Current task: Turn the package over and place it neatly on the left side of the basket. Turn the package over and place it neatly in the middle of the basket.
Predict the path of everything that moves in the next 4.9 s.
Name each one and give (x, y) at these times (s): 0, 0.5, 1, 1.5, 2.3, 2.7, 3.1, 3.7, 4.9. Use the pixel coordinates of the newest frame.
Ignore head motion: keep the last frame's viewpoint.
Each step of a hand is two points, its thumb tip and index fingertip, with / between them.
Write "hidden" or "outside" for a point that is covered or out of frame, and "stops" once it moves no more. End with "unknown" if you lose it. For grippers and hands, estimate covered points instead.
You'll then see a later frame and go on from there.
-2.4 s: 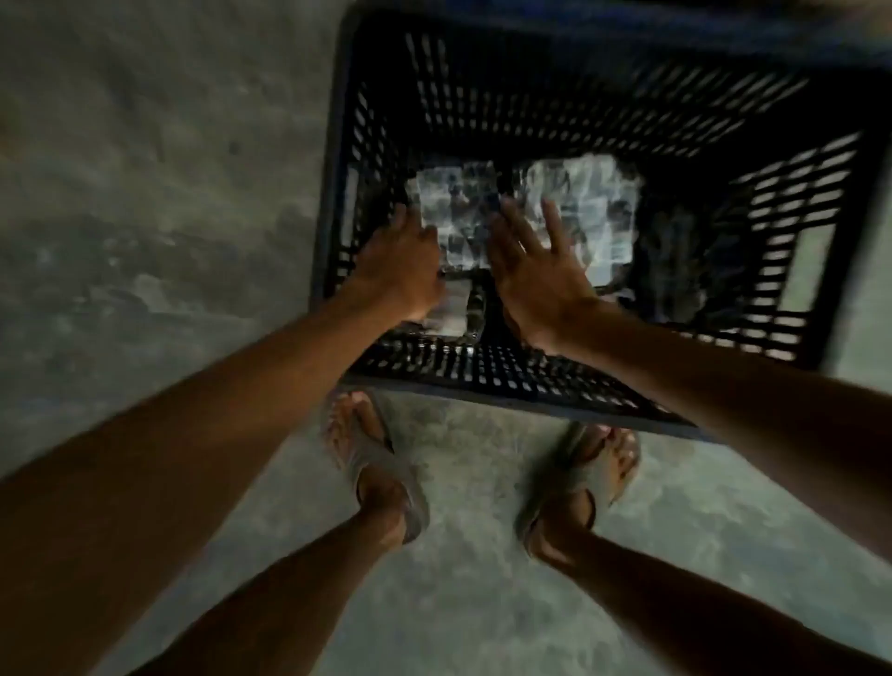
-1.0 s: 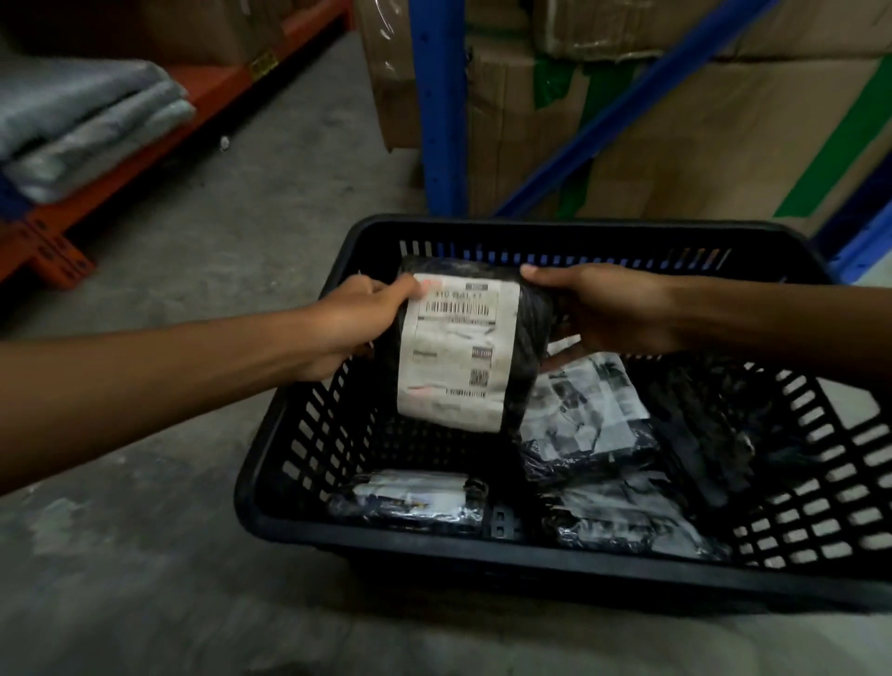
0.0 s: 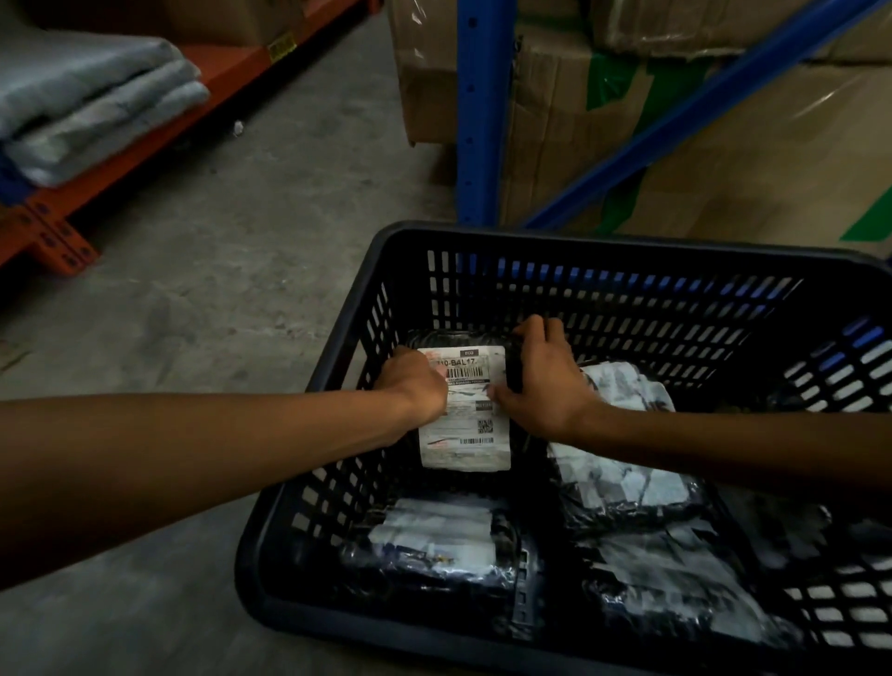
black wrapped package with white label: (464, 404) (461, 419) (460, 431) (468, 422) (468, 422) (468, 422) hidden hidden hidden
black wrapped package with faded white label: (620, 456) (620, 456) (620, 456) (620, 456) (652, 398) (516, 388) (476, 407) (477, 455) (477, 455)
black wrapped package with white label: (432, 551) (432, 551) (432, 551) (432, 551) (432, 551) (432, 551) (432, 551) (451, 549) (474, 377)
left hand: (435, 361)/(409, 358) (439, 384)/(416, 372) (443, 389)/(433, 370) (523, 432)/(525, 340) (559, 290)/(571, 330) (487, 344)/(463, 356) (458, 405)/(440, 351) (413, 587)/(401, 542) (455, 366)/(443, 335)
right hand: (490, 387)/(515, 334) (494, 389)/(509, 347) (490, 399)/(504, 376) (638, 408)/(612, 331) (782, 314)/(716, 318) (545, 346)/(560, 357) (494, 368)/(509, 371) (493, 600)/(463, 510) (483, 356)/(492, 337)

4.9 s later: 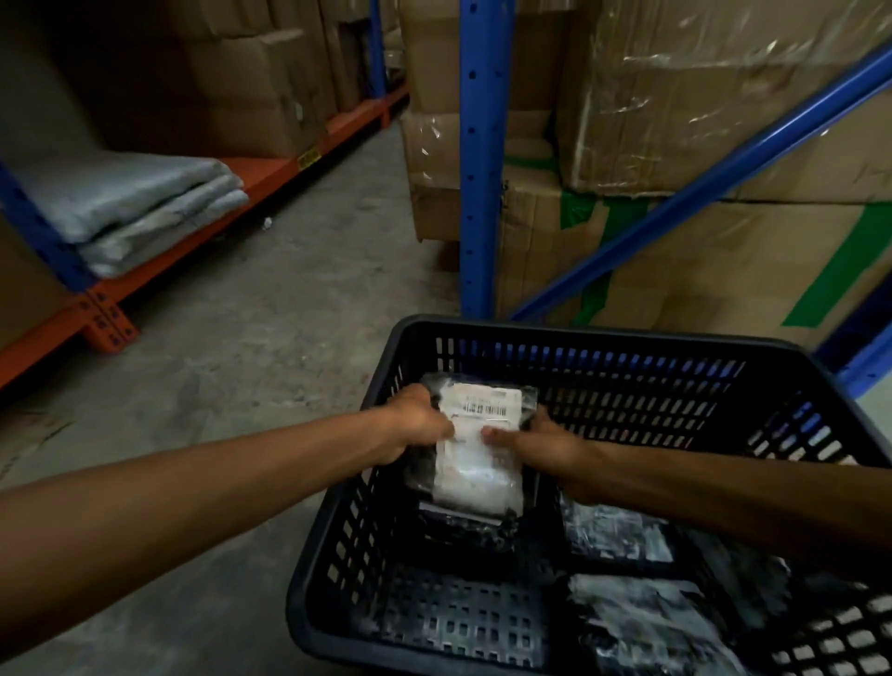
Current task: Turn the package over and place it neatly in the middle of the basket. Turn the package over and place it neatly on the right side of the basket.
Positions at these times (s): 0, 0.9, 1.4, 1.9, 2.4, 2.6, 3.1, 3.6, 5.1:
small black package with smudged label: (616, 531) (625, 483) (694, 470) (676, 496) (635, 494) (633, 490) (709, 552) stops
black wrapped package with white label: (648, 624) (648, 624) (648, 624) (648, 624) (648, 624) (648, 624) (648, 624) (670, 634) (632, 486)
left hand: (460, 437)/(449, 409) (586, 521)/(591, 466) (625, 474)/(623, 447) (616, 408)/(565, 417) (601, 476)/(547, 429) (593, 479)/(552, 435) (641, 597)/(604, 523) (634, 667)/(619, 631) (589, 490)/(573, 443)
right hand: (483, 428)/(491, 410) (639, 522)/(628, 474) (704, 457)/(660, 451) (647, 446)/(667, 411) (615, 463)/(637, 440) (611, 460)/(646, 439) (684, 548)/(718, 570) outside/(716, 658) (638, 465)/(642, 451)

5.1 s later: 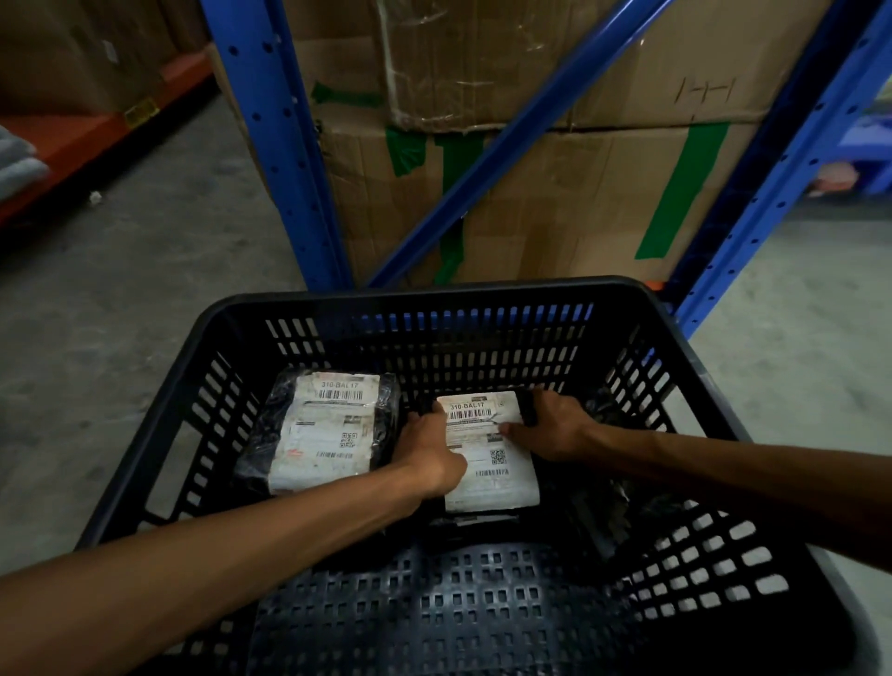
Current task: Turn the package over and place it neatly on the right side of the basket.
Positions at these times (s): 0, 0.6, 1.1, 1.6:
black wrapped package with white label: (484, 450) (480, 480) stops
large black wrapped package: (616, 495) (606, 515) (603, 498) (529, 413)
left hand: (453, 458)/(442, 409) (629, 587)/(603, 564) (620, 546)/(594, 539) (459, 347)/(488, 369)
right hand: (501, 423)/(509, 406) (643, 497)/(597, 459) (629, 502)/(601, 484) (573, 268)/(557, 326)

